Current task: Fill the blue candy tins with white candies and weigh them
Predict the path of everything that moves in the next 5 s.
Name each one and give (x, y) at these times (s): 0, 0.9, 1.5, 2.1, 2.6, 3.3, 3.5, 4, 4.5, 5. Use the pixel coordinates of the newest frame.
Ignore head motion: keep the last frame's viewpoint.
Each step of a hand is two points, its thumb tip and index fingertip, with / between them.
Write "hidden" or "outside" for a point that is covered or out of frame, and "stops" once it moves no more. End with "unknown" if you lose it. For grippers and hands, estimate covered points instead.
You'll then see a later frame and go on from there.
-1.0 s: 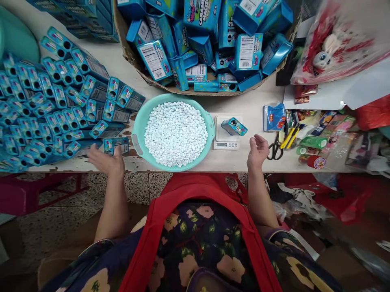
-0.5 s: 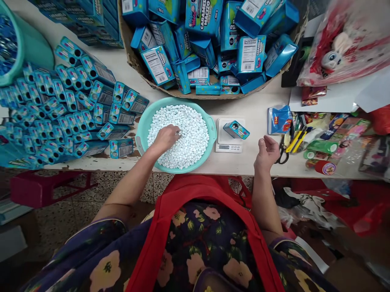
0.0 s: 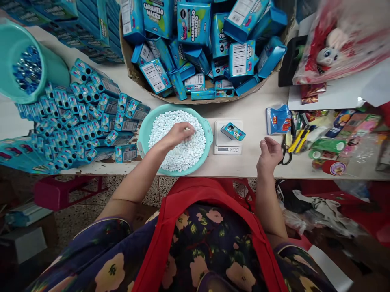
blue candy tin: (233, 131) (233, 131) (235, 131) (123, 136) (126, 138) stops
blue candy tin: (194, 23) (194, 23) (194, 23) (194, 23) (191, 37) (208, 133) (199, 138) (189, 146) (188, 145) (185, 145)
left hand: (195, 131)/(195, 133) (212, 114)/(214, 114) (231, 131)/(236, 125) (130, 138)/(120, 133) (174, 138)/(164, 130) (175, 128)/(174, 129) (165, 126)/(170, 129) (154, 123)/(158, 126) (154, 118)/(158, 123) (153, 119)/(160, 127)
right hand: (263, 141)/(267, 139) (272, 149)/(274, 148) (265, 136)/(267, 133) (202, 65)/(210, 46) (179, 34)/(191, 9) (204, 131)/(207, 122) (195, 146)/(202, 134) (180, 152)/(182, 142) stops

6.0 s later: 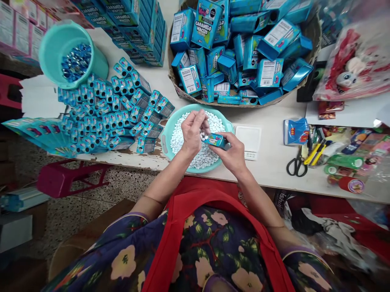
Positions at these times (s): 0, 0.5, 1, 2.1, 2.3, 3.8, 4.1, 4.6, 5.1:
blue candy tin: (215, 140) (215, 141) (227, 143) (209, 144) (208, 143) (227, 141) (255, 136) stops
blue candy tin: (190, 79) (190, 79) (190, 79) (190, 79) (190, 79) (190, 79) (190, 79) (183, 81) (189, 121)
left hand: (203, 106)/(206, 120) (210, 110)/(213, 122) (209, 127)/(206, 123) (193, 115)/(191, 121) (195, 112)/(192, 119) (197, 116)/(196, 125) (202, 86)/(192, 83) (190, 87)/(179, 92) (190, 123)/(182, 125)
right hand: (209, 145)/(214, 135) (209, 146)/(213, 136) (224, 149)/(231, 138) (204, 149)/(208, 139) (204, 148)/(208, 138) (223, 148)/(230, 136) (251, 141)/(261, 134) (259, 142)/(273, 132) (240, 140)/(255, 129)

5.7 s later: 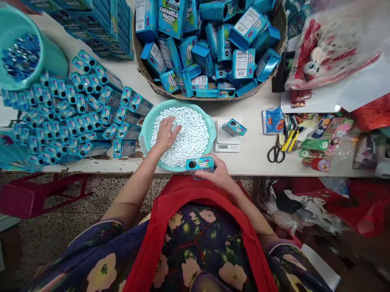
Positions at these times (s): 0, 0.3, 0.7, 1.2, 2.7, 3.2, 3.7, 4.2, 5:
blue candy tin: (200, 165) (197, 161) (201, 146) (184, 140) (186, 137) (196, 137) (192, 142) stops
left hand: (182, 127)/(180, 121) (189, 130)/(183, 127) (178, 123)/(175, 127) (158, 111)/(161, 117) (156, 100)/(167, 110) (193, 130)/(192, 128) (169, 114)/(172, 120) (166, 109)/(167, 116) (177, 109)/(178, 121)
right hand: (195, 171)/(201, 161) (191, 168)/(197, 158) (193, 151)/(200, 142) (179, 144)/(180, 135) (179, 142)/(185, 130) (190, 141)/(197, 130) (187, 146)/(190, 136) (181, 145)/(184, 135) (184, 143)/(187, 133)

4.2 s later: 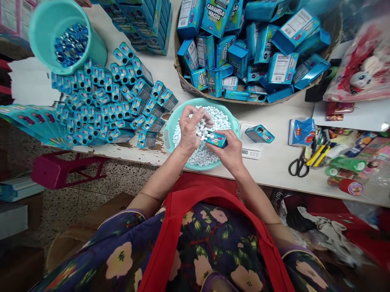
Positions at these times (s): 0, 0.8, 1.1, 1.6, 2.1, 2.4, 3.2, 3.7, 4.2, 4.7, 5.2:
blue candy tin: (215, 140) (218, 140) (219, 140) (219, 138) (217, 140) (223, 143) (285, 161) stops
left hand: (203, 107)/(200, 114) (214, 108)/(210, 120) (223, 113)/(213, 122) (201, 97)/(199, 114) (209, 106)/(205, 121) (193, 97)/(195, 114) (239, 127)/(236, 125) (254, 129)/(260, 130) (256, 128)/(260, 128) (244, 122)/(242, 125) (254, 112)/(245, 121)
right hand: (207, 144)/(212, 134) (210, 142)/(214, 133) (210, 143)/(214, 134) (211, 143)/(218, 132) (207, 143)/(214, 132) (213, 147)/(219, 136) (276, 161)/(288, 161) (290, 174)/(299, 175) (290, 172)/(298, 174) (288, 176)/(291, 177) (267, 156)/(281, 152)

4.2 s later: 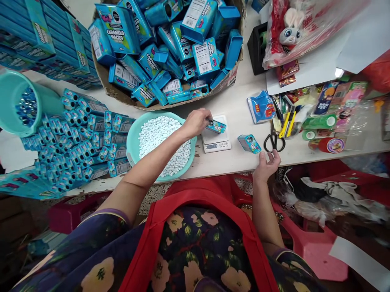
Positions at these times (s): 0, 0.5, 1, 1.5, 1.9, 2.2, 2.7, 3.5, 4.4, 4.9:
blue candy tin: (216, 126) (216, 126) (216, 126) (200, 131) (199, 129) (213, 126) (214, 126) (209, 125) (123, 166) (122, 164)
blue candy tin: (249, 144) (249, 144) (249, 144) (249, 144) (249, 144) (249, 144) (249, 144) (250, 142) (218, 129) (218, 129)
left hand: (207, 122)/(211, 121) (190, 122)/(190, 125) (192, 110)/(190, 120) (174, 112)/(188, 118) (180, 116)/(185, 121) (176, 127)/(174, 122) (173, 126)/(172, 119) (204, 132)/(205, 122) (131, 167)/(130, 167) (147, 146)/(146, 142)
right hand: (262, 152)/(273, 150) (263, 156)/(269, 155) (228, 146)/(241, 137) (200, 135)/(203, 126) (198, 135)/(202, 125) (209, 132)/(219, 123) (235, 135)/(249, 122) (245, 144)/(256, 140) (246, 139)/(251, 133) (249, 145)/(253, 141)

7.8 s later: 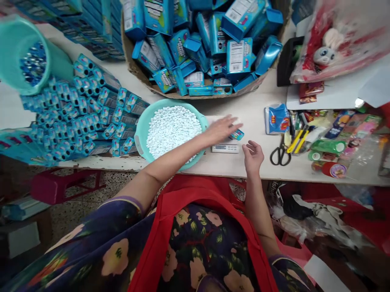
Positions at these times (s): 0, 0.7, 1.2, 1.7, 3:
blue candy tin: (235, 134) (133, 154) (122, 148) stops
blue candy tin: (197, 51) (197, 51) (183, 71) (238, 124) (267, 160)
left hand: (228, 131)/(239, 124) (138, 160)/(131, 155) (141, 149)/(133, 144) (174, 126)/(169, 122) (158, 120)/(165, 120)
right hand: (245, 146)/(250, 142) (204, 95)/(208, 85) (176, 82)/(180, 65) (244, 127)/(243, 126) (261, 164)/(270, 150)

